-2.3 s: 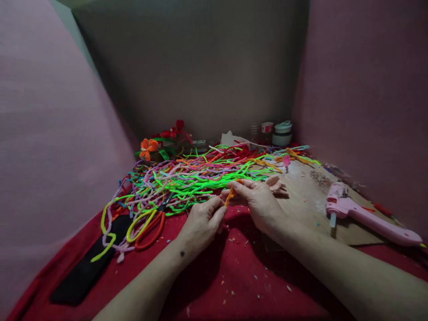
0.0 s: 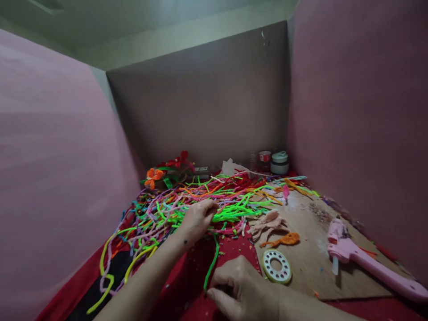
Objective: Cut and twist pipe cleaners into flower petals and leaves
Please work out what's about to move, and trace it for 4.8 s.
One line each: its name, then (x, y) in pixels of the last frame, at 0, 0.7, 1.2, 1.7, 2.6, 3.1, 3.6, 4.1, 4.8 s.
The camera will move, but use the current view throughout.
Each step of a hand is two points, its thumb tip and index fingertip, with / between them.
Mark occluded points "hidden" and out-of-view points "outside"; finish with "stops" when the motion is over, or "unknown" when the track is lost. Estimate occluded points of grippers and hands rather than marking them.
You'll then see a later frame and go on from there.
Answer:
long yellow-orange pipe cleaner: hidden hidden (250, 186) (239, 162) (262, 180) (309, 218) (295, 231) (286, 226) (246, 209)
left hand: (216, 211)/(220, 211) (250, 186)/(248, 183) (252, 186)/(250, 183) (241, 172)/(237, 171) (265, 193)/(265, 195) (260, 227)/(259, 231) (249, 249)/(241, 255) (241, 263)/(234, 278) (218, 231)/(219, 245)
right hand: (214, 293)/(219, 307) (214, 284)/(212, 289) (212, 287)/(213, 291) (218, 269)/(218, 279) (269, 187)/(261, 185) (315, 214)/(310, 216) (295, 235)/(291, 237) (292, 204)/(299, 206) (262, 200)/(269, 195)

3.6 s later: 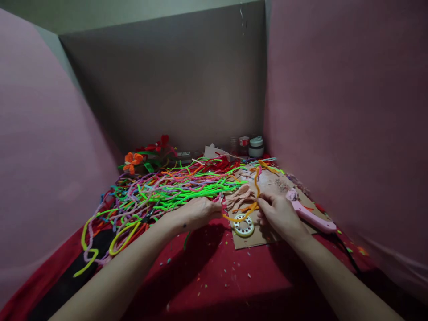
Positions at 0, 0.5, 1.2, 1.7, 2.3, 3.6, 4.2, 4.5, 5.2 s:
long yellow-orange pipe cleaner: (257, 198) (249, 193) (219, 183) (212, 181) (201, 188) (207, 198) (206, 198) stops
scissors with red and yellow handles: (131, 233) (131, 233) (131, 233) (131, 233) hidden (176, 239) (184, 238) (185, 237) (184, 234)
left hand: (221, 215)/(215, 221) (212, 224)/(206, 235) (192, 199)/(193, 211) (170, 185)/(168, 189) (146, 188)/(147, 194) (157, 254)/(171, 231) (163, 253)/(178, 229) (164, 253)/(179, 230) (161, 247)/(179, 225)
right hand: (257, 201)/(254, 203) (255, 177)/(260, 178) (235, 177)/(240, 173) (223, 180)/(227, 179) (214, 186)/(219, 187) (205, 200)/(204, 200) (204, 202)/(203, 202) (204, 201)/(203, 202) (204, 205)/(204, 208)

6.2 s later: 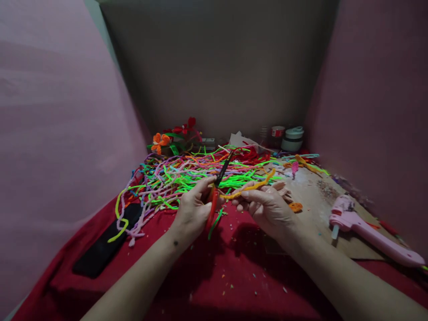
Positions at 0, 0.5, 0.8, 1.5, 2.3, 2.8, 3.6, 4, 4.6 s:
long yellow-orange pipe cleaner: (248, 189) (250, 182) (253, 181) (252, 179) (249, 184) (249, 184) (248, 186) (248, 186) (246, 189)
scissors with red and yellow handles: (215, 190) (223, 194) (218, 189) (205, 209) (211, 215) (211, 214) (211, 214) (209, 210) (209, 209)
left hand: (222, 199)/(218, 179) (219, 199)/(225, 184) (213, 196)/(220, 180) (185, 219)/(201, 203) (191, 226)/(206, 211) (193, 225)/(206, 210) (191, 224)/(206, 210) (188, 222)/(204, 207) (186, 221)/(203, 205)
right hand: (242, 194)/(241, 194) (237, 191)/(234, 193) (244, 187)/(243, 188) (249, 180)/(245, 186) (245, 185)/(244, 192) (244, 187)/(242, 192) stops

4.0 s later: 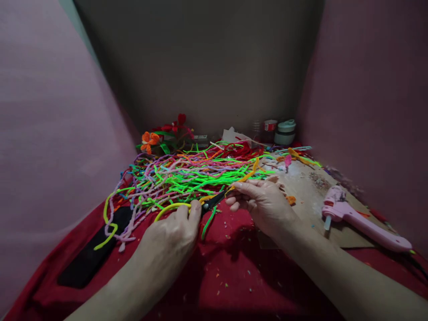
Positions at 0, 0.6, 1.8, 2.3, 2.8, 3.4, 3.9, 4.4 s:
long yellow-orange pipe cleaner: (239, 183) (237, 186) (236, 190) (233, 190) (249, 173) (246, 175) (240, 183) (254, 175)
scissors with red and yellow handles: (201, 210) (201, 209) (201, 207) (190, 192) (213, 182) (206, 184) (204, 188) (194, 185)
left hand: (179, 224)/(196, 207) (176, 222)/(194, 205) (178, 218)/(194, 203) (205, 200)/(200, 184) (214, 192)/(217, 177) (209, 193)/(212, 178) (217, 200)/(213, 181) (209, 193)/(208, 178)
right hand: (235, 185)/(235, 191) (235, 187)/(234, 192) (238, 194)/(239, 191) (235, 188)/(238, 191) (239, 177)/(246, 180) (237, 176)/(240, 180) (219, 192)/(219, 196) (221, 181)/(218, 189)

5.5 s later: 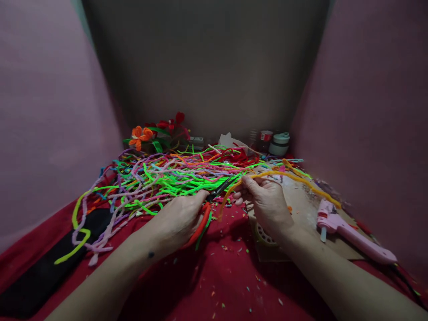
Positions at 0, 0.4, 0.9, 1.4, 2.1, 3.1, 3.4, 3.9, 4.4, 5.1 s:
long yellow-orange pipe cleaner: (278, 173) (277, 172) (275, 173) (272, 174) (272, 173) (254, 181) (250, 183) (251, 185) (246, 186) (249, 190)
scissors with red and yellow handles: (207, 203) (212, 205) (212, 206) (213, 206) (212, 207) (206, 190) (208, 196) (209, 198) (204, 198) (205, 194)
left hand: (203, 209)/(209, 206) (206, 212)/(211, 207) (206, 211)/(210, 208) (207, 212)/(212, 209) (201, 213)/(209, 208) (221, 202)/(218, 192) (227, 211)/(226, 199) (225, 210)/(224, 203) (221, 210)/(224, 197) (219, 202)/(217, 190)
right hand: (242, 177)/(240, 188) (242, 177)/(240, 185) (242, 177)/(245, 188) (241, 177)/(243, 187) (241, 177)/(240, 188) (233, 188)/(232, 194) (229, 191)/(226, 197) (223, 199)/(222, 205) (228, 194)/(225, 198) (229, 194)/(227, 200)

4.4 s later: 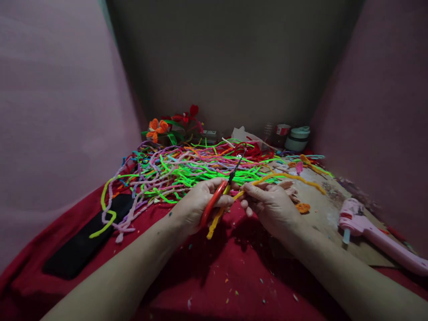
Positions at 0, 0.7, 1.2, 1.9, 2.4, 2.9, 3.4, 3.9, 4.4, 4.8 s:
long yellow-orange pipe cleaner: (263, 179) (266, 183) (292, 173) (291, 175) (288, 175) (281, 174) (264, 176) (275, 178) (280, 175) (282, 173)
scissors with red and yellow handles: (225, 186) (225, 183) (228, 188) (227, 190) (227, 190) (214, 179) (165, 187) stops
left hand: (237, 202)/(239, 188) (235, 193)/(232, 181) (219, 195)/(226, 184) (217, 195)/(223, 185) (217, 195)/(222, 186) (208, 183)/(209, 175) (214, 187)/(218, 172) (220, 175)/(227, 174) (213, 175)/(210, 183) (217, 184)/(216, 188)
right hand: (244, 186)/(241, 190) (245, 186)/(243, 192) (256, 175)/(255, 179) (258, 176)/(253, 180) (259, 177)/(252, 180) (258, 175)/(254, 181) (256, 177)/(254, 181) (250, 181)/(250, 185) (257, 173)/(255, 180) (259, 174)/(259, 180)

